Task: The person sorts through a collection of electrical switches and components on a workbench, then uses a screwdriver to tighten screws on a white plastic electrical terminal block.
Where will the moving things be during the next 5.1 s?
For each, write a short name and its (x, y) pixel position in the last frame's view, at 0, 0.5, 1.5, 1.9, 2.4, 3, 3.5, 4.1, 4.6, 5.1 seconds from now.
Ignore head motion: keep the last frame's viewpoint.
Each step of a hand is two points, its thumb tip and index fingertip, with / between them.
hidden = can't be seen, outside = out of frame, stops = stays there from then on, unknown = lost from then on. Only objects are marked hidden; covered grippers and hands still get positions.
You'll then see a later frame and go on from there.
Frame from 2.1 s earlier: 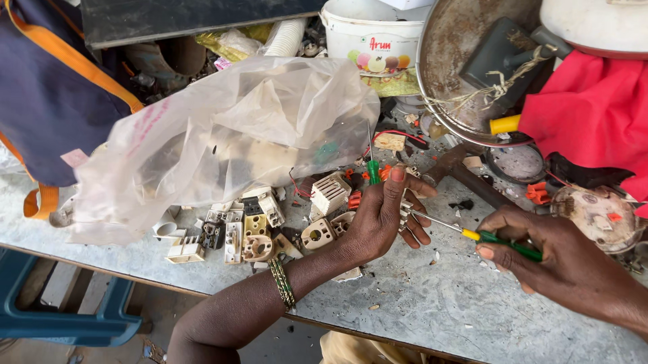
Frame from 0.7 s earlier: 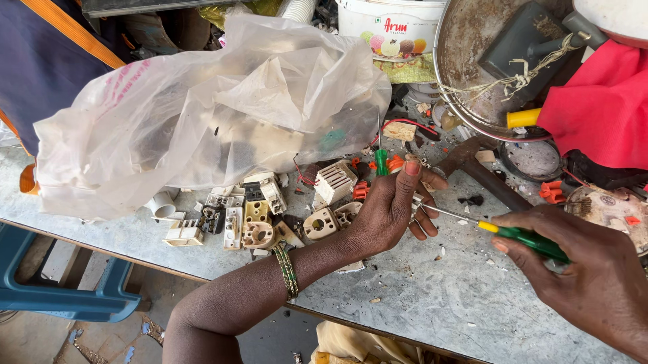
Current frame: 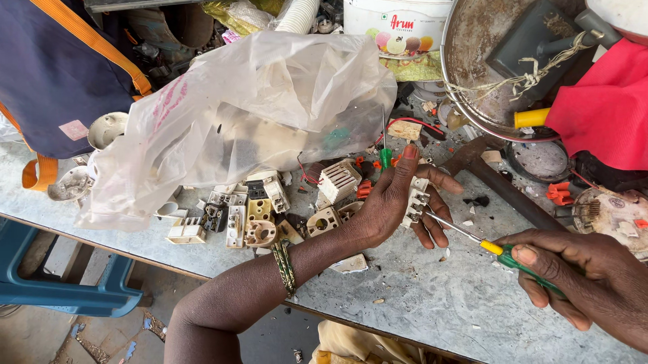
green screwdriver with yellow collar: (500, 252) (500, 252) (507, 253) (504, 254) (505, 254) (493, 236) (497, 235) (496, 263) (492, 268) (490, 268)
left hand: (408, 147)/(454, 194) (408, 152)/(454, 193) (399, 143)/(459, 191) (403, 144)/(459, 193) (408, 172)/(451, 182) (417, 167)/(448, 184) (403, 153)/(448, 188) (394, 144)/(445, 183) (395, 152)/(447, 184) (407, 175)/(446, 183)
right hand: (519, 247)/(504, 252) (520, 240)/(506, 259) (536, 240)/(505, 260) (532, 239)/(502, 261) (522, 241)/(502, 257) (514, 260)/(497, 230) (502, 252)/(506, 221) (512, 254)/(484, 264) (516, 249)/(482, 271) (508, 257)/(482, 270)

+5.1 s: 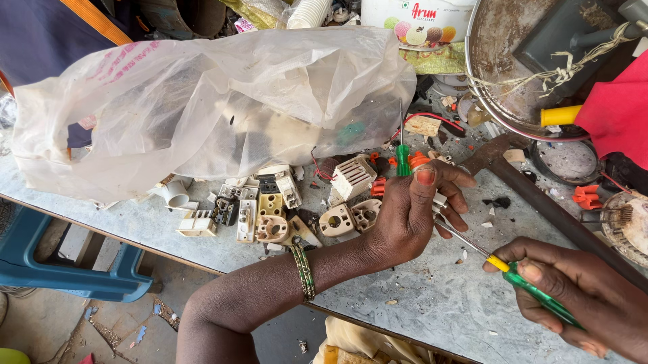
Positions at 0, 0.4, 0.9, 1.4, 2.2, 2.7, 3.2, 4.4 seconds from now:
green screwdriver with yellow collar: (508, 270) (499, 260) (500, 258) (472, 275) (479, 277) stops
white plastic switch terminal block: (438, 202) (437, 204) (434, 199) (460, 229) (471, 239) stops
left hand: (427, 173)/(467, 182) (428, 169)/(462, 185) (420, 155)/(463, 184) (466, 189)/(493, 206) (489, 205)/(504, 214) (485, 203)/(501, 212) stops
right hand: (530, 260)/(499, 272) (502, 282)/(494, 249) (512, 280)/(506, 255) (481, 265)/(481, 246) (478, 262)/(479, 257) (483, 262)/(482, 242) (485, 257)/(486, 243) (490, 262)/(490, 250)

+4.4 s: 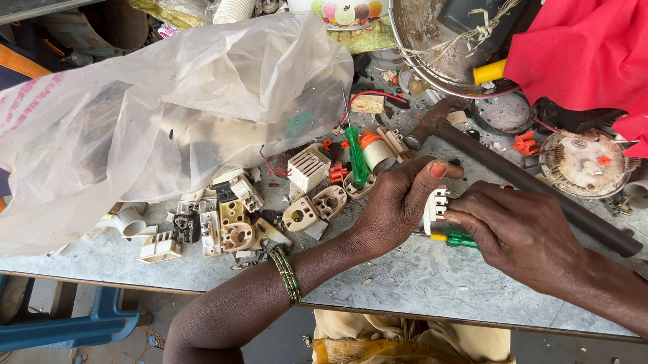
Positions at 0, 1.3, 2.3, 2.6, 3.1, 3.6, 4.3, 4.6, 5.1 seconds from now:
white plastic switch terminal block: (435, 207) (454, 199) (448, 196) (453, 197) (456, 196) (457, 200) stops
left hand: (440, 167)/(455, 174) (461, 196)/(465, 162) (454, 190)/(460, 160) (459, 193)/(464, 158) (458, 185)/(466, 155) (458, 193)/(469, 160) stops
right hand: (456, 224)/(454, 212) (471, 221)/(475, 204) (481, 200)/(477, 183) (475, 202)/(477, 189) (476, 206)/(484, 202) (480, 198)/(485, 191) (481, 198)/(485, 190) (477, 205)/(482, 188) (481, 204)/(482, 191)

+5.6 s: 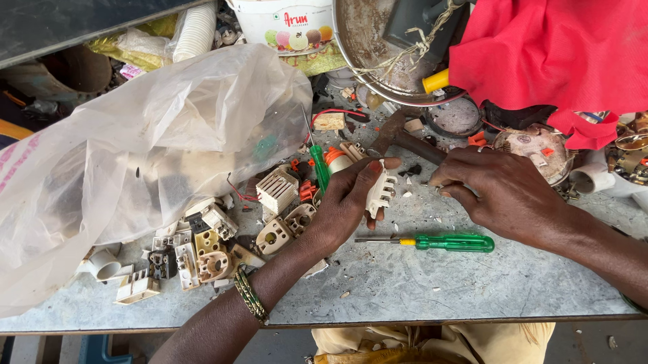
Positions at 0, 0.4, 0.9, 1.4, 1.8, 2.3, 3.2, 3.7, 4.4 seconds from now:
green screwdriver with yellow collar: (426, 242) (419, 243) (463, 177) (454, 214) (451, 217) (442, 224) (415, 223) (424, 214) (441, 217)
white plastic switch terminal block: (381, 191) (368, 194) (339, 187) (341, 188) (346, 189) (345, 190) (353, 192) (353, 188) (350, 186)
left hand: (377, 165)/(397, 165) (359, 159)/(390, 172) (327, 144)/(374, 154) (315, 138)/(359, 172) (317, 144)/(365, 174) (315, 145)/(361, 177) (332, 167)/(362, 177) (330, 151)/(363, 166) (323, 140)/(369, 168)
right hand: (443, 196)/(436, 181) (430, 256)/(435, 235) (483, 182)/(472, 161) (474, 193)/(449, 195) (472, 191)/(444, 197) (463, 199)/(434, 205) (448, 241)/(422, 213) (462, 231)/(428, 198) (452, 217)/(439, 203)

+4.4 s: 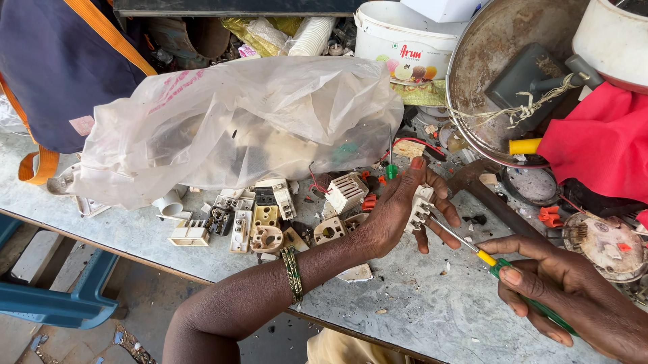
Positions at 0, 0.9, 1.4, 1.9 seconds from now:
left hand: (413, 157)/(441, 197) (410, 155)/(455, 210) (412, 155)/(454, 209) (422, 170)/(454, 206)

